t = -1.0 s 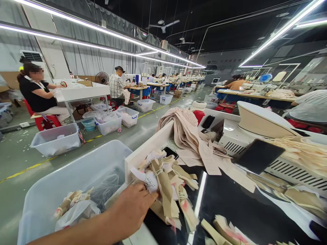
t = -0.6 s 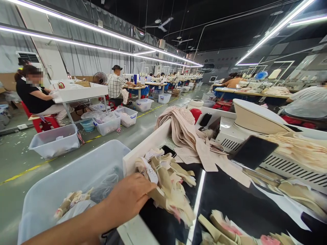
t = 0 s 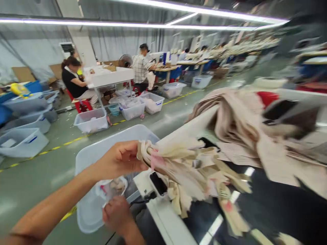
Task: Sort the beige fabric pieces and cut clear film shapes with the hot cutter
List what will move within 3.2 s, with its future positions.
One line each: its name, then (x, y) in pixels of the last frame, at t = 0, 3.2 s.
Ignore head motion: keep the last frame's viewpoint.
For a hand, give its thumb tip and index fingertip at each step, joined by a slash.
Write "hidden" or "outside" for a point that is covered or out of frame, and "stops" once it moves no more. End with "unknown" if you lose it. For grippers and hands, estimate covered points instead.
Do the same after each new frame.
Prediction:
left hand: (151, 170)/(151, 165) (112, 138)/(112, 132)

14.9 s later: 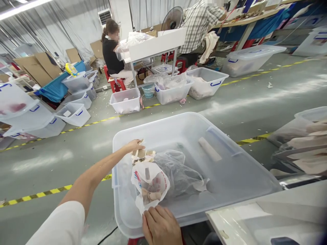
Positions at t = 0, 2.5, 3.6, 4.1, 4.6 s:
white printed plastic bag: (150, 184) (150, 185) (157, 184) (157, 186) (151, 185)
bunch of small beige fabric pieces: (143, 156) (146, 158) (140, 199) (147, 192) (154, 187)
left hand: (144, 146)/(142, 145) (144, 159)/(142, 156) (150, 191)/(149, 188) unknown

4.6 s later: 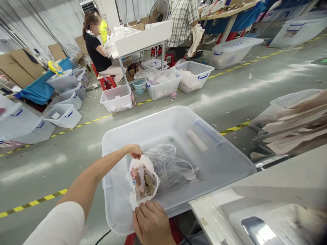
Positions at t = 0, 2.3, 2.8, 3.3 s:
white printed plastic bag: (143, 180) (145, 185) (144, 182) (137, 174)
right hand: (136, 209)/(138, 219) (133, 209)/(136, 215) (133, 211)/(136, 220) (134, 206)/(131, 209)

